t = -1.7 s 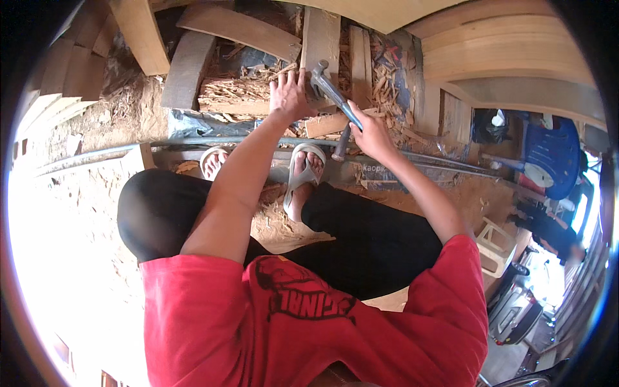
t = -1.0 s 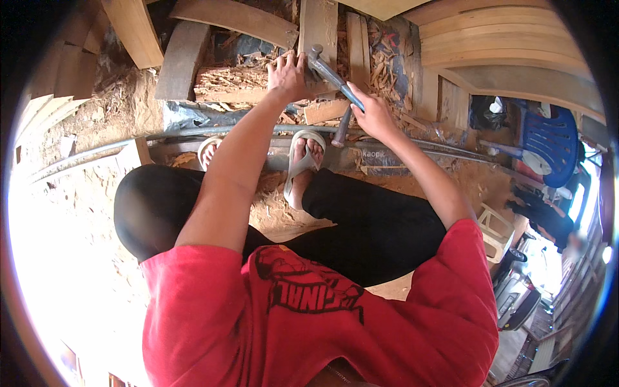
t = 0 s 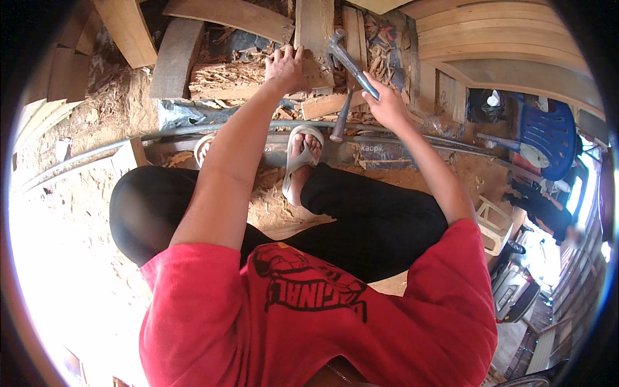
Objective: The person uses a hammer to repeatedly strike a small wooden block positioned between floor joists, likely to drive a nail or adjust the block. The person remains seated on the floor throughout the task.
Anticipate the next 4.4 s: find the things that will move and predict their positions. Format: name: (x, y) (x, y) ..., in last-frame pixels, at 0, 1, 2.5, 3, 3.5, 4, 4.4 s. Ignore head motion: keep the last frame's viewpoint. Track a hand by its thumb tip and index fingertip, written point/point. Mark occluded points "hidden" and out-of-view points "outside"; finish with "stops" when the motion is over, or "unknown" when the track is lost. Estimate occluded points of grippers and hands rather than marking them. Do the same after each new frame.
claw hammer with blue handle: (362, 79) (354, 101) (357, 93) (360, 96) (366, 94) (404, 103) (376, 135)
left hand: (308, 91)/(299, 45) (322, 90)/(290, 54) (325, 91)/(293, 55) (324, 92)/(296, 52) (323, 92)/(297, 51) (323, 95)/(325, 58) (309, 95)/(319, 69)
right hand: (364, 95)/(365, 74) (341, 91)/(348, 67) (350, 95)/(349, 70) (359, 100)/(355, 75) (356, 93)/(358, 81) (390, 101)/(393, 96) (368, 138)/(369, 132)

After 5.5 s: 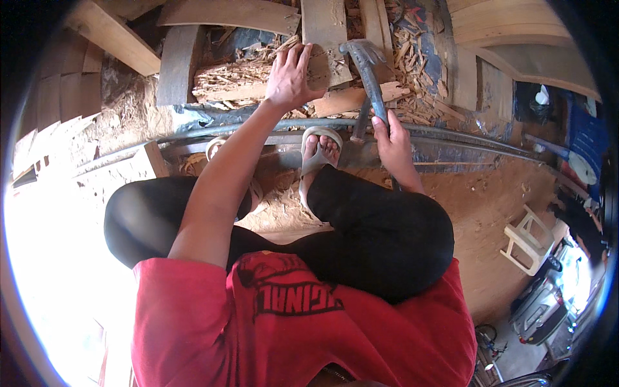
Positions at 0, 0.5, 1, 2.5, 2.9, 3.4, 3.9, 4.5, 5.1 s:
claw hammer with blue handle: (376, 100) (370, 101) (361, 116) (403, 130) stops
dark metal chisel: (362, 118) (362, 118) (362, 118) (362, 118) (362, 118) (363, 109) (375, 111) (333, 93) (332, 90)
left hand: (323, 89)/(309, 43) (325, 89)/(311, 42) (321, 87)/(311, 42) (303, 54)/(299, 46) (296, 77)/(287, 93) (299, 77)/(288, 68) (296, 60)/(291, 52) (303, 73)/(299, 65) (304, 75)/(301, 66)
right hand: (373, 118)/(375, 117) (370, 116)/(374, 115) (367, 132)/(367, 132) (330, 103)/(333, 96) (353, 61)/(368, 48) (354, 126)/(373, 114) (361, 131)/(374, 116) (340, 114)/(340, 92) (340, 110)/(340, 89)

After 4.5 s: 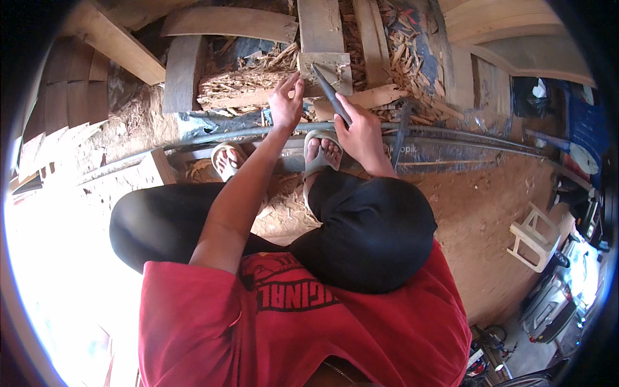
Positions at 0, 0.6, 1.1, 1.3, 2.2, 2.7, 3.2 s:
dark metal chisel: (332, 96) (329, 93) (335, 89) (336, 89) (329, 83) (327, 87) (334, 88)
left hand: (302, 79)/(298, 72) (303, 81)/(301, 72) (303, 81)/(300, 73) (303, 81)/(300, 72) (303, 82)/(300, 73) (304, 82)/(300, 72) (332, 98)/(329, 68)
right hand: (339, 117)/(339, 95) (339, 113)/(338, 92) (344, 103)/(345, 85) (347, 102)/(346, 87) (339, 95)/(338, 83) (339, 99)/(339, 86) (339, 97)/(344, 78)

